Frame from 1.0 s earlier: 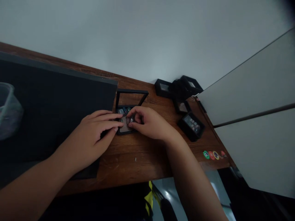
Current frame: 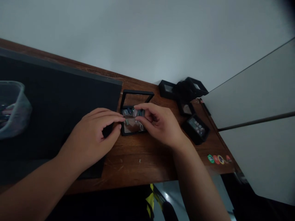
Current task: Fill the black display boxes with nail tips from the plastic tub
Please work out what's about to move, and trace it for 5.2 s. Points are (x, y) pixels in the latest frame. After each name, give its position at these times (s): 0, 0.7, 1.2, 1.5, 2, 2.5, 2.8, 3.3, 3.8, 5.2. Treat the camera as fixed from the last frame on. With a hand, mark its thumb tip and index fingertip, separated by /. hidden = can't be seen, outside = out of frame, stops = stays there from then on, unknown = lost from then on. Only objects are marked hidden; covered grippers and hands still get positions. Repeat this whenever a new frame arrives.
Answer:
glittery mauve nail tip: hidden hidden hidden hidden (129, 128) (128, 131) (130, 131) (129, 128) (115, 117) (115, 117)
shiny pink nail tip: (135, 114) (135, 114) (131, 120) (130, 121) hidden hidden hidden hidden (137, 118) (139, 123)
left hand: (121, 124)/(126, 121) (128, 128)/(130, 120) (127, 124)/(131, 124) (125, 121)/(128, 123) (125, 121)/(128, 130) (125, 122)/(128, 136) (127, 126)/(130, 140) (129, 127)/(131, 136) (112, 110)/(111, 112) (117, 122)/(116, 116)
right hand: (137, 118)/(134, 109) (136, 119)/(133, 109) (131, 127)/(130, 117) (135, 123)/(132, 122) (127, 134)/(131, 129) (125, 142)/(125, 129) (126, 140)/(128, 128) (126, 137)/(129, 128) (134, 125)/(138, 116) (140, 129)/(140, 122)

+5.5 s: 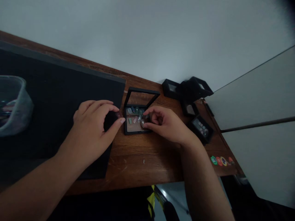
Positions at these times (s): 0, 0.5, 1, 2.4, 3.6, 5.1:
glittery mauve nail tip: (119, 115) (124, 113) (125, 113) (124, 115) (133, 123) (139, 126)
left hand: (122, 118)/(119, 114) (125, 119)/(125, 108) (125, 119)/(125, 109) (127, 121)/(125, 112) (136, 127)/(137, 119) (134, 125)/(143, 124)
right hand: (144, 125)/(144, 117) (144, 125)/(142, 119) (143, 126)/(142, 121) (144, 126)/(143, 119) (136, 129)/(136, 122) (144, 126)/(132, 121)

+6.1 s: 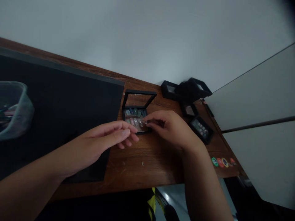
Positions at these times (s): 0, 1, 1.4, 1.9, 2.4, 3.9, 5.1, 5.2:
glittery mauve nail tip: (144, 122) (144, 123) (145, 123) (147, 125) hidden (133, 130) hidden hidden
left hand: (132, 128)/(138, 133) (133, 129)/(139, 134) (133, 132)/(138, 136) (135, 133)/(137, 135) (138, 135)/(139, 134) (124, 123)/(121, 130) (138, 139)/(130, 146) (135, 135)/(131, 148)
right hand: (150, 124)/(143, 122) (149, 124)/(142, 122) (149, 125)/(141, 121) (150, 127)/(145, 120) (147, 131)/(145, 115) (138, 131)/(135, 124) (135, 134)/(136, 136) (135, 134)/(135, 136)

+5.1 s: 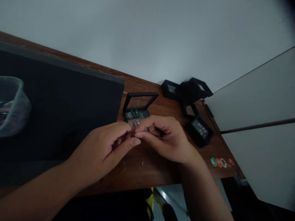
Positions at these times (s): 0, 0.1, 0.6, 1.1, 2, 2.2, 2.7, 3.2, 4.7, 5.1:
glittery mauve nail tip: hidden hidden (137, 127) (136, 130) (132, 132) (131, 133) (156, 110) (148, 121) (154, 124) (152, 124)
left hand: (138, 139)/(130, 146) (136, 135)/(131, 148) (125, 131)/(137, 126) (127, 133)/(135, 127) (119, 138)/(128, 131) (119, 138)/(128, 133) (121, 124)/(120, 119) (125, 127)/(121, 125) (123, 130)/(121, 122) (123, 130)/(122, 122)
right hand: (136, 134)/(137, 136) (136, 134)/(136, 136) (138, 144)/(141, 131) (136, 136)/(137, 132) (122, 143)/(126, 129) (120, 144)/(125, 129) (150, 115)/(151, 105) (147, 127)/(144, 115) (157, 127)/(152, 121) (157, 120)/(155, 121)

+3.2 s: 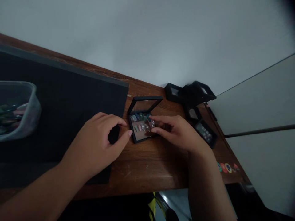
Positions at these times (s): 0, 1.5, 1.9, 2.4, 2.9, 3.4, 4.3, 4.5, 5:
left hand: (131, 130)/(126, 128) (128, 133)/(126, 125) (128, 134)/(127, 125) (128, 133)/(126, 126) (127, 132)/(126, 126) (126, 132)/(127, 124) (127, 132)/(128, 123) (127, 131)/(128, 122) (126, 132)/(124, 112)
right hand: (151, 130)/(148, 118) (161, 130)/(156, 124) (161, 124)/(159, 124) (154, 128)/(155, 121) (156, 126)/(154, 116) (154, 130)/(151, 118) (152, 132)/(154, 133) (153, 132)/(154, 133) (160, 108)/(167, 92)

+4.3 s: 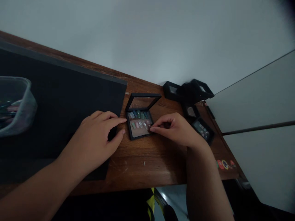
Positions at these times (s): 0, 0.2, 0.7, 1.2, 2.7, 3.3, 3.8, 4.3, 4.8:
left hand: (124, 128)/(126, 120) (124, 128)/(125, 120) (124, 129)/(122, 110) (136, 137)/(121, 105) (136, 130)/(127, 100) (135, 111)/(134, 101) (137, 110)/(135, 101) (144, 128)/(137, 102) (144, 127)/(137, 101)
right hand: (150, 129)/(151, 130) (151, 129)/(151, 130) (157, 106)/(165, 89) unknown

